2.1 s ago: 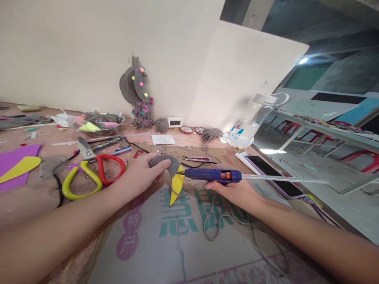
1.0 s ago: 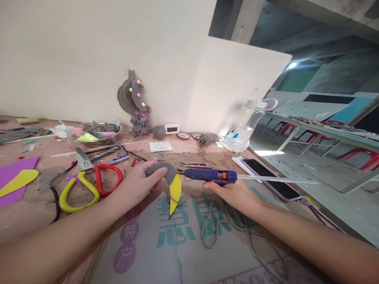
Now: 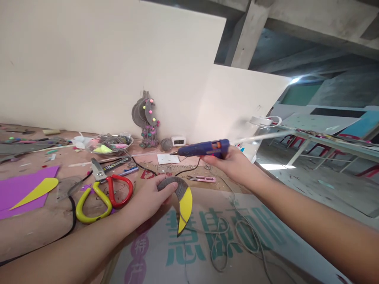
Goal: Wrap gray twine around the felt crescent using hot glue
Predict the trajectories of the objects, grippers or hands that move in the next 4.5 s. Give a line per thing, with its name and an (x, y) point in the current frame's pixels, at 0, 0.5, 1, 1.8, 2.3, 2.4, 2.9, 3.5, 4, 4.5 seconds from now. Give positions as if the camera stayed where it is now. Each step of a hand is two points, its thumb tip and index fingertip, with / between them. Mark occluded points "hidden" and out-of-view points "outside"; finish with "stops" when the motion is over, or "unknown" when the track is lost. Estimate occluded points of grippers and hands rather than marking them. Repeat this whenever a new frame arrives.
yellow felt crescent partly wrapped in gray twine: (184, 195) (184, 195) (181, 187) (182, 195) (184, 201) (184, 200) (184, 201) (185, 206) stops
blue hot glue gun: (205, 149) (181, 151) stops
loose gray twine strand: (231, 235) (231, 235) (225, 244) (224, 239) (240, 233) (243, 231) (247, 242) (248, 244) (250, 247) (252, 247)
left hand: (176, 183)/(173, 191) (176, 182)/(172, 191) (173, 179)/(167, 191) (177, 185)/(172, 191) (180, 189)/(171, 197) (180, 189)/(172, 196) (181, 190)/(172, 197) (182, 195)/(174, 203) (183, 197)/(177, 204) (183, 198)/(178, 206)
right hand: (202, 156)/(200, 153) (181, 155)/(184, 154) (200, 193)/(199, 195) (200, 191)/(196, 191) (208, 175)/(205, 174) (212, 174)/(207, 170) (196, 200)/(189, 178) (194, 198)/(195, 201) (195, 198)/(195, 201) (196, 194)/(193, 196)

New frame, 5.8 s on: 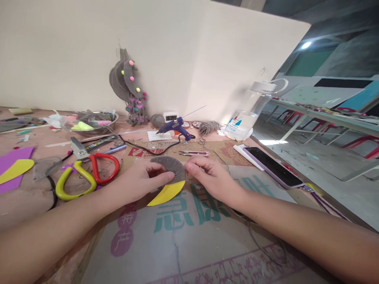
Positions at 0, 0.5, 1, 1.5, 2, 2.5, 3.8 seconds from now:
small pink thread snips: (194, 153) (194, 153) (194, 153) (194, 153) (194, 153) (194, 153) (203, 149)
loose gray twine strand: (245, 219) (245, 218) (242, 216) (242, 214) (241, 211) (244, 212) (237, 200)
right hand: (186, 166)/(186, 176) (184, 169)/(185, 175) (184, 169)/(185, 175) (190, 162)/(184, 155) (186, 170)/(186, 174) (186, 168)/(186, 175) (193, 153)/(192, 153)

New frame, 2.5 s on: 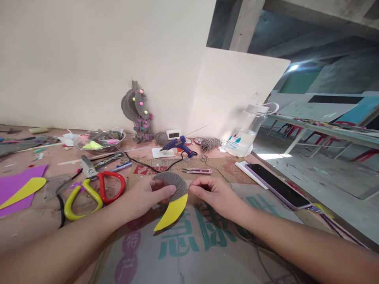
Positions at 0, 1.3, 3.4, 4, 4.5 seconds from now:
yellow felt crescent partly wrapped in gray twine: (178, 193) (179, 194) (179, 203) (179, 199) (178, 198)
small pink thread snips: (197, 171) (205, 168) hidden (207, 186) (202, 185)
loose gray twine strand: (249, 236) (241, 223) hidden (242, 242) (243, 243)
left hand: (177, 187)/(178, 191) (180, 190)/(181, 194) (177, 189)/(171, 199) stops
right hand: (190, 188)/(189, 194) (196, 173)/(195, 173) unknown

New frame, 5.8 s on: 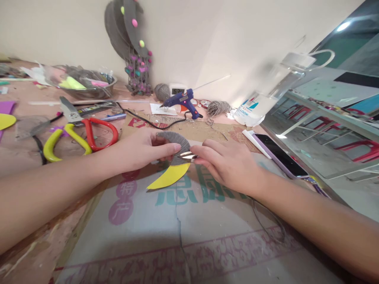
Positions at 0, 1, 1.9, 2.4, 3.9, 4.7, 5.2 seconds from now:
small pink thread snips: (191, 156) (193, 154) (190, 158) (191, 158) (210, 145) stops
left hand: (179, 148)/(177, 155) (181, 147)/(174, 157) (182, 150)/(178, 159) (183, 149)/(178, 158) (183, 151)/(172, 161) stops
right hand: (197, 161)/(193, 152) (198, 160)/(195, 149) (196, 162)/(194, 154) (196, 163)/(193, 154) (195, 149)/(195, 156) (196, 150)/(196, 157) (193, 152)/(189, 156)

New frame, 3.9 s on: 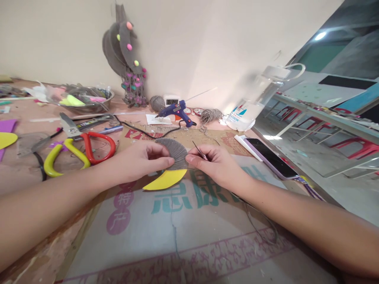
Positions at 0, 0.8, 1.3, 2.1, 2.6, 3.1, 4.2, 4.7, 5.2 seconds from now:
yellow felt crescent partly wrapped in gray twine: (176, 163) (178, 163) (175, 166) (171, 163) (171, 163) (171, 163) (170, 162) stops
small pink thread snips: (201, 152) (201, 152) (199, 151) (194, 152) (191, 156) (189, 157) (191, 155) (191, 157) (189, 158)
left hand: (175, 159)/(166, 169) (175, 162)/(166, 170) (175, 157)/(167, 170) (172, 153)/(166, 164) stops
right hand: (187, 157)/(188, 164) (187, 158)/(188, 164) (185, 160)/(182, 164) (195, 158)/(188, 146) (194, 160)/(186, 150) (193, 161)/(186, 151) (195, 159)/(190, 152) (193, 162)/(188, 153) (193, 161)/(188, 155)

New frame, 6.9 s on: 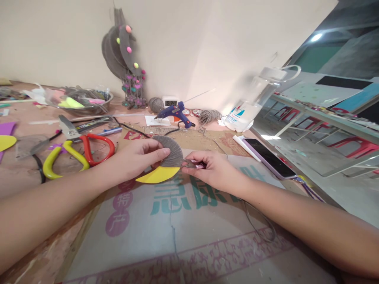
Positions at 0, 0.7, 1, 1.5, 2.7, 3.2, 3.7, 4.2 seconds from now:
small pink thread snips: (196, 163) (198, 154) (198, 154) (197, 152) (202, 149) (195, 134) (199, 138) (199, 138)
loose gray twine strand: (246, 207) (245, 207) (245, 206) (244, 206) (245, 206) (260, 198) stops
left hand: (172, 151)/(161, 162) (173, 153)/(164, 163) (174, 153)/(168, 163) (173, 160)/(167, 168) (174, 155)/(171, 160) (173, 150)/(166, 163) (172, 147)/(167, 158) (172, 145)/(166, 157)
right hand: (183, 170)/(183, 171) (186, 157)/(182, 159) (186, 157)/(187, 163) (187, 155)/(191, 166) (190, 152)/(193, 161) (194, 145)/(189, 137) (210, 132)/(205, 124) (182, 114)/(180, 112)

